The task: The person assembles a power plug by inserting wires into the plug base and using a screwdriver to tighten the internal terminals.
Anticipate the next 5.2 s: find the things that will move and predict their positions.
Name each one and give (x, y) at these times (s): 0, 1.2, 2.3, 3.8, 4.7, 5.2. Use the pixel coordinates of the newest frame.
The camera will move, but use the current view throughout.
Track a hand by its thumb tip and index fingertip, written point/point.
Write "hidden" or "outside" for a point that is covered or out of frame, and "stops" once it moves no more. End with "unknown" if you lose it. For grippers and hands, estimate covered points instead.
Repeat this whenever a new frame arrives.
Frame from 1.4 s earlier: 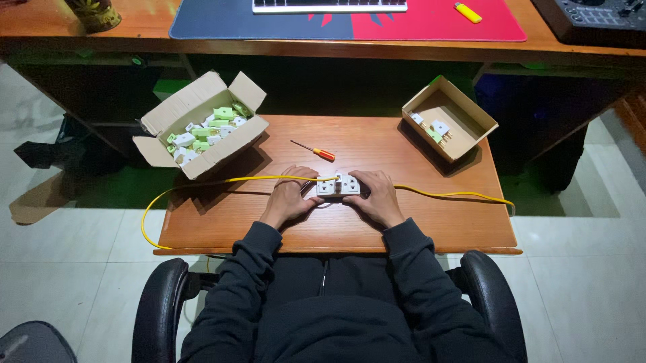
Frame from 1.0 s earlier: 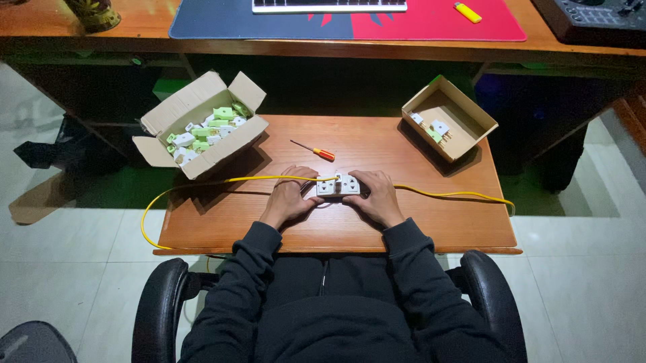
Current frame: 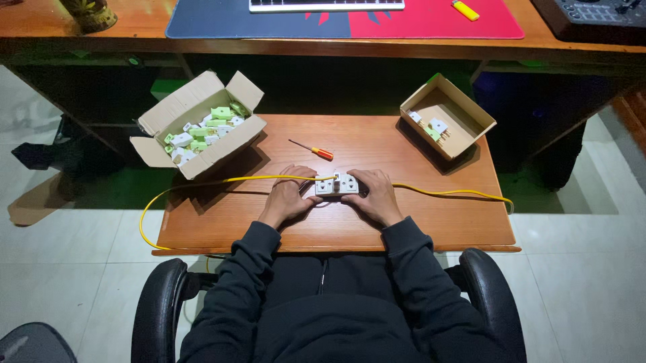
left hand: (317, 201)/(317, 176) (317, 202)/(318, 176) (316, 200)/(316, 177) (319, 200)/(318, 175) (342, 186)/(340, 171) (343, 183)/(340, 172)

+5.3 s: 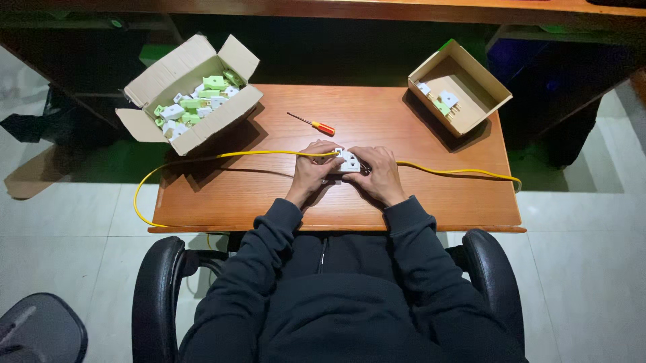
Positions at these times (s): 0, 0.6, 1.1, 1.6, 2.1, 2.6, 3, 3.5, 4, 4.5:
white power strip: (345, 163) (347, 162) (354, 148) (378, 138) stops
white plug body: (339, 155) (340, 150) (320, 144) (306, 154) (333, 152) (325, 148) (316, 144) (311, 139) (315, 141) (319, 147)
red and yellow screwdriver: (315, 124) (315, 124) (315, 124) (315, 124) (315, 124) (315, 124) (316, 129) (351, 150) (345, 154) (349, 157)
yellow plug cable: (190, 159) (191, 160) (179, 159) (162, 158) (178, 161) (172, 161) stops
left hand: (345, 159)/(342, 148) (345, 156)/(342, 145) (321, 147)/(317, 135) (294, 159)/(299, 148) (329, 178)/(328, 165) (327, 156)/(322, 143) (322, 152)/(318, 144) (315, 146)/(309, 142) (316, 148)/(310, 143) (323, 156)/(315, 150)
right hand: (343, 179)/(347, 150) (344, 177)/(348, 148) (353, 165)/(369, 142) (372, 153)/(400, 130) (335, 153)/(334, 145) (337, 138)/(333, 135) (324, 138)/(321, 129) (364, 151)/(356, 148) (352, 156)/(348, 153) (351, 159)/(354, 151)

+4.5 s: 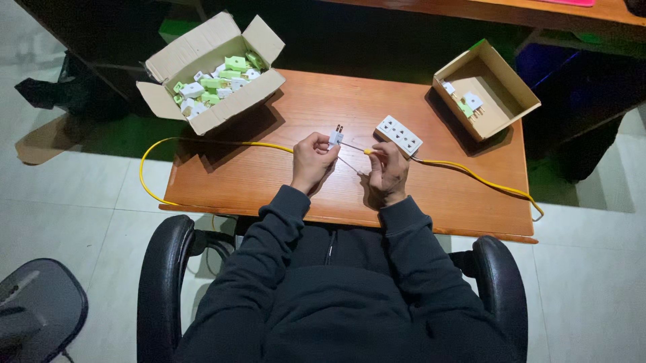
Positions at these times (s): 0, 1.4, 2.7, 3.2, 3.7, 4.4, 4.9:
red and yellow screwdriver: (367, 151) (370, 151) (370, 154) (371, 152) (370, 151) (378, 140) (366, 140)
right hand: (369, 153)/(372, 145) (368, 154)/(375, 135) (375, 151)/(376, 136) (374, 151)/(379, 136) (369, 153)/(368, 143) (385, 141)/(381, 139) (367, 149)/(367, 142)

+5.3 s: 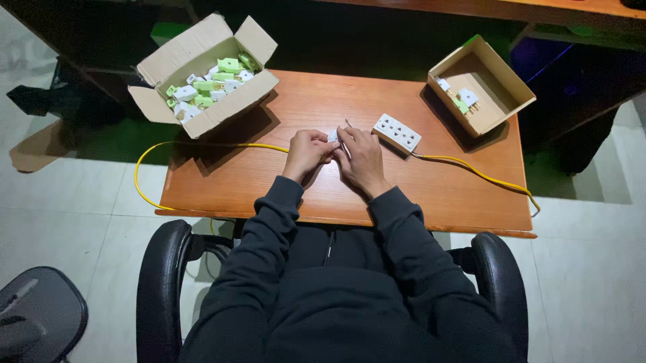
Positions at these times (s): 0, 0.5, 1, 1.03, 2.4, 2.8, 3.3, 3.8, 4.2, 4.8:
red and yellow screwdriver: (355, 131) (378, 153) (378, 152) (378, 152) (360, 134) (359, 135) (372, 145) (363, 153) (361, 154) (364, 159)
brass plug pin: hidden hidden hidden hidden (325, 125) (324, 130) (331, 136) (334, 141) (336, 144) (344, 155)
brass plug pin: hidden hidden hidden hidden (317, 124) (314, 129) (317, 134) (318, 137) (321, 139) (327, 141)
left hand: (336, 144)/(329, 140) (328, 139)/(329, 138) (334, 144)/(328, 131) (333, 145)/(329, 132) (316, 142)/(313, 119) (319, 137)/(320, 128) (324, 141)/(319, 134) (327, 146)/(321, 138) (329, 147)/(324, 139) (329, 147)/(328, 144)
right hand: (334, 149)/(337, 130) (332, 154)/(332, 130) (338, 154)/(335, 128) (339, 153)/(336, 128) (351, 155)/(348, 132) (345, 158)/(347, 138) (382, 161)/(384, 149) (380, 159)/(376, 148) (377, 158)/(373, 148) (371, 156)/(367, 154)

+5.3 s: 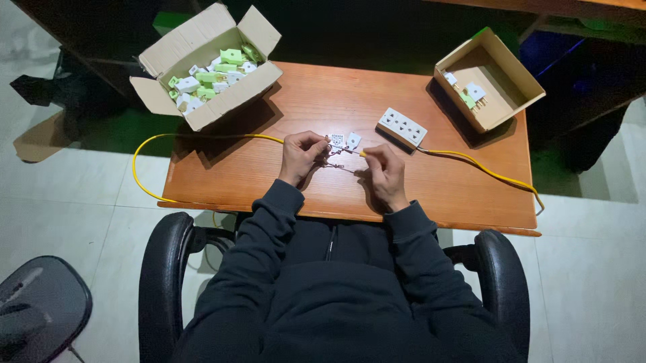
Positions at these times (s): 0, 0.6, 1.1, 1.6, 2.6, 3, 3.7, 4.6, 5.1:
red and yellow screwdriver: (363, 154) (364, 155) (364, 151) (366, 153) (365, 153) (353, 138) (352, 111) (357, 155) (356, 154)
brass plug pin: (347, 150) (348, 151) (347, 150) (348, 150) (347, 150) hidden hidden (349, 122) (349, 122)
right hand: (366, 153)/(364, 151) (372, 147)/(362, 151) (369, 151)/(365, 147) (369, 151)/(364, 145) (364, 153)/(364, 149) (339, 139)/(342, 134) (351, 118)/(351, 116) (360, 159)/(354, 151) (359, 158)/(353, 153)

